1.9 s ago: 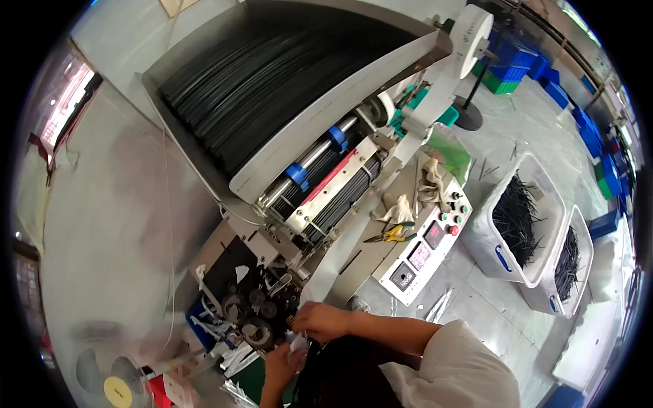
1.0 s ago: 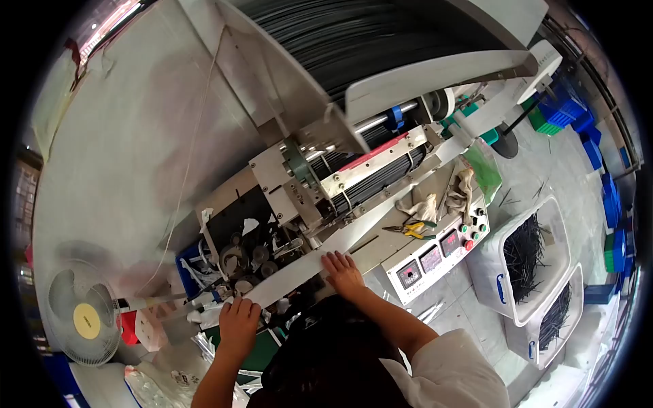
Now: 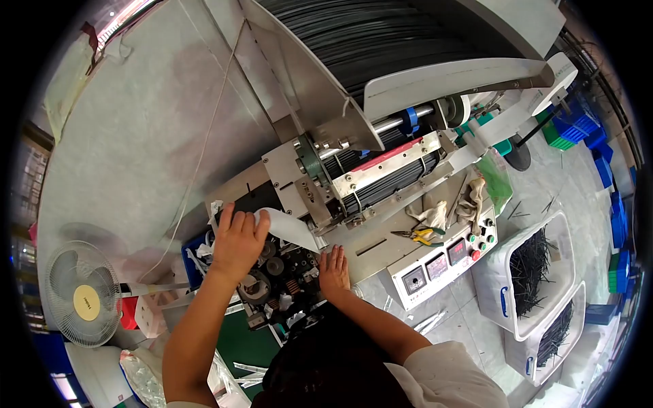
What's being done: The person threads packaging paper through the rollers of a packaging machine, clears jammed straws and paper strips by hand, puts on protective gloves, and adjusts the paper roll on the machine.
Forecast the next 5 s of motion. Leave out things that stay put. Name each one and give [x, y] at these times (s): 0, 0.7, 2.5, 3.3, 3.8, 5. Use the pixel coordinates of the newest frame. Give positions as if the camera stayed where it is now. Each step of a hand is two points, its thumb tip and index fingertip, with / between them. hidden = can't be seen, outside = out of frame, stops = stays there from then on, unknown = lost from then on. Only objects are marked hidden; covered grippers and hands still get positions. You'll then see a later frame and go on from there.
long white packaging paper strip: [289, 228] [261, 254] hidden [266, 254] [269, 256] [272, 259]
left hand: [255, 228]/[261, 215] [210, 284]/[209, 277] unknown
right hand: [324, 268]/[326, 251] [309, 259]/[305, 239] unknown

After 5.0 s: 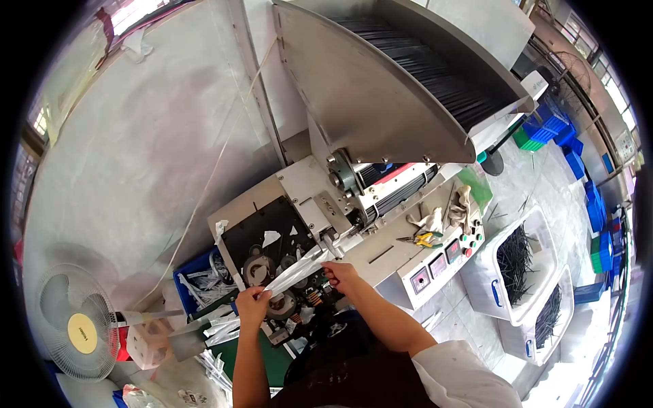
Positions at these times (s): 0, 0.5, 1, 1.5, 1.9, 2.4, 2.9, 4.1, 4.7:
long white packaging paper strip: [296, 272] [286, 275] [265, 274] [278, 280] [282, 280] [283, 275] [289, 270] [297, 259] [297, 259]
torn white paper piece: hidden hidden hidden hidden hidden hidden hidden [150, 394] [234, 394]
left hand: [268, 293]/[261, 289] [265, 295]/[258, 293] [258, 294]/[250, 293] [257, 295]/[256, 294] [256, 297]/[254, 294] [253, 297]/[253, 296] [240, 300]/[240, 299] outside [176, 389]/[174, 375]
right hand: [322, 263]/[326, 267] [334, 267]/[337, 272] [444, 258]/[448, 256] [458, 250]/[465, 237] [457, 249]/[465, 236] [447, 265]/[458, 249] [416, 312]/[422, 298] [344, 335]/[338, 322] [296, 391]/[291, 389]

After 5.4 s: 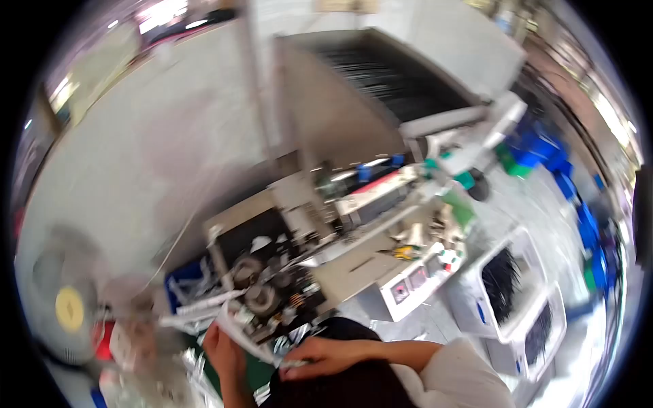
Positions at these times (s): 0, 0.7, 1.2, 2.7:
torn white paper piece: [245, 342] [269, 331] [244, 337] hidden
left hand: [227, 322]/[233, 317] [250, 336]/[260, 333] [248, 346]/[243, 346] outside
right hand: [294, 368]/[289, 371] [285, 356]/[288, 359] [258, 347]/[251, 336] [227, 383]/[216, 373]

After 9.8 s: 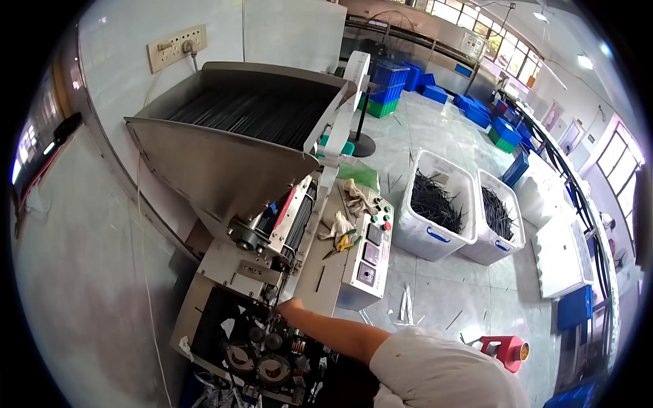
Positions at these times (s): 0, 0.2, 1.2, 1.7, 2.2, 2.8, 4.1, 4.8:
printed white straw wrapper: hidden hidden [247, 369] [267, 350] [295, 335] [311, 314] [329, 303] [319, 344]
bunch of black straws: hidden hidden [280, 299] [281, 299] [289, 283] [301, 259] [316, 259] [480, 69]

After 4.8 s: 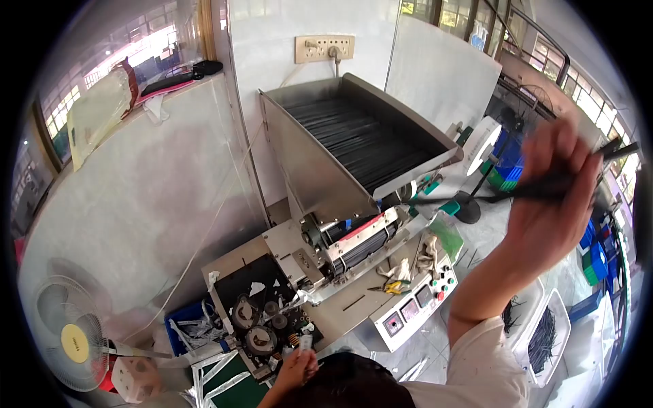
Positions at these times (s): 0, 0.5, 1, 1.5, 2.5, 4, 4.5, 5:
white paper roll: [481, 145] [481, 145] hidden hidden hidden [486, 130] stops
printed white straw wrapper: [305, 345] [288, 390] outside hidden hidden hidden hidden hidden
left hand: [308, 353]/[313, 362] [286, 394]/[292, 387] outside [149, 351]/[143, 347] [348, 339]/[345, 336] [320, 300]/[308, 300] [312, 300]/[307, 299] [307, 305]/[305, 306]
right hand: [584, 160]/[557, 165] [385, 128]/[389, 126] [380, 164]/[383, 150] [350, 263]/[348, 262] [482, 171]/[485, 161] [477, 132]/[479, 119] [467, 147]/[467, 134] [463, 150]/[465, 136]

